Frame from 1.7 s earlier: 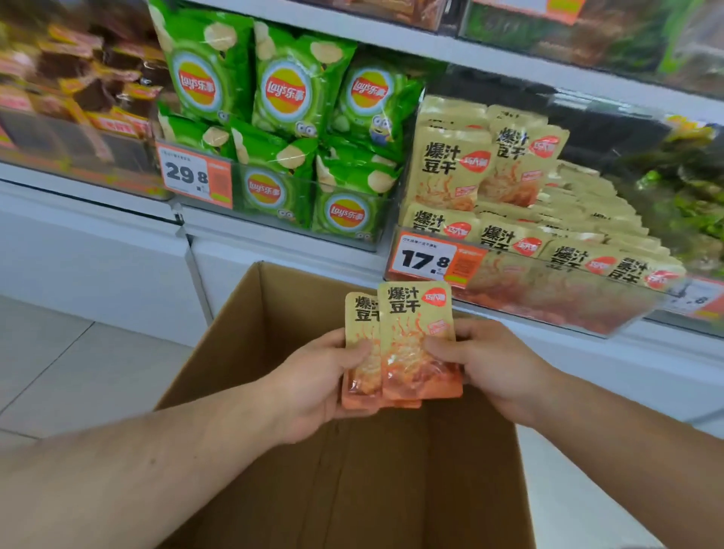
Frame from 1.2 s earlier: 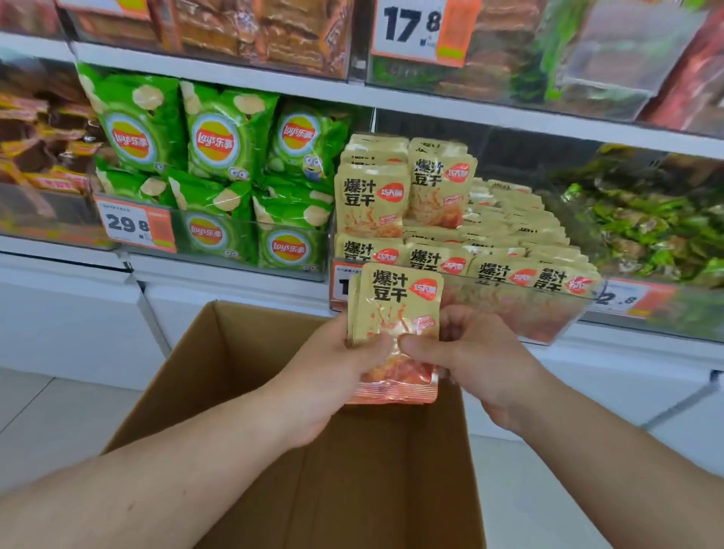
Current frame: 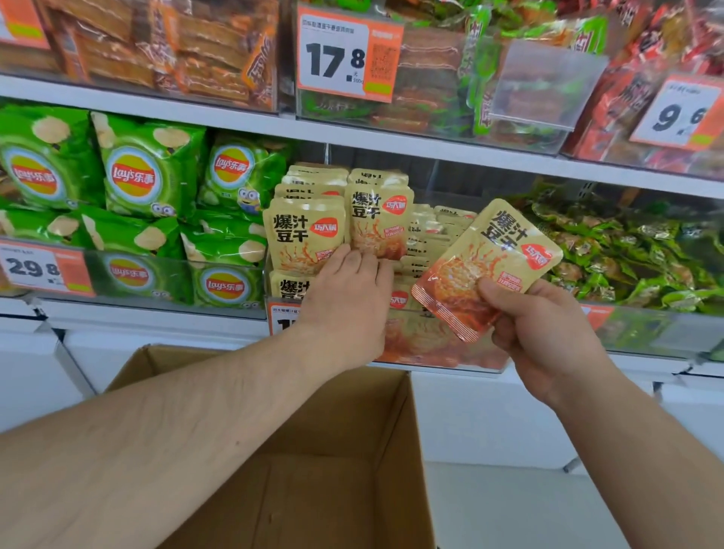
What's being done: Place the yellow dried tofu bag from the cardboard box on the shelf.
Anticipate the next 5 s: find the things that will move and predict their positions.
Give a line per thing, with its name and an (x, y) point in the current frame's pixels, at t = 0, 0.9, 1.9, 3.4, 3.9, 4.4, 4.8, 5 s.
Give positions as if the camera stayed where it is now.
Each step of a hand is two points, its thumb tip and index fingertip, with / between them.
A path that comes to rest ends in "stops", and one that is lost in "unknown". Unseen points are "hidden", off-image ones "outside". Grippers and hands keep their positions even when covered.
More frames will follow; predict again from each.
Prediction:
small stack of yellow dried tofu bags: (489, 269) (394, 212) (393, 212) (400, 218) (376, 233) stops
left hand: (386, 312)/(389, 245) (362, 334)/(367, 282) (362, 338)/(369, 289) (366, 316)/(372, 293) (369, 325)/(371, 296) (365, 322)/(371, 295) (365, 328)/(372, 294) (364, 338)/(374, 287)
right hand: (477, 287)/(474, 282) (398, 231)/(393, 214) (399, 227)/(394, 211) (413, 237)/(406, 220) (385, 256)/(381, 241) (378, 255)/(386, 243) (376, 254)/(384, 252) (372, 257)/(385, 246)

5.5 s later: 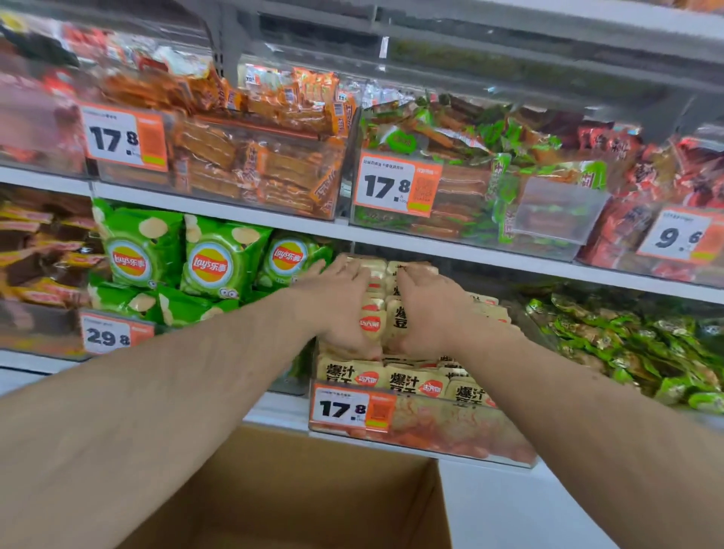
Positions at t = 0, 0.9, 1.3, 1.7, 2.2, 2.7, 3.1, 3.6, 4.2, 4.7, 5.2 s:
clear plastic bin of yellow tofu bags: (423, 385) (423, 385) (423, 385) (423, 385) (431, 382) (433, 360) stops
left hand: (385, 348)/(368, 260) (446, 420)/(459, 348) (484, 407)/(494, 336) (496, 416)/(488, 337) (370, 404)/(335, 374) (370, 361)/(367, 385) (375, 351)/(365, 365) (377, 307)/(333, 282) (363, 307)/(322, 269) (224, 287)/(212, 240) (208, 305)/(188, 251)
right hand: (383, 341)/(397, 276) (465, 354)/(478, 329) (470, 306)/(485, 289) (449, 317)/(464, 303) (485, 417)/(497, 416) (476, 403)/(500, 396) (471, 392)/(491, 390) (415, 329)/(447, 270) (407, 311)/(444, 264) (208, 331)/(223, 246) (186, 356)/(213, 283)

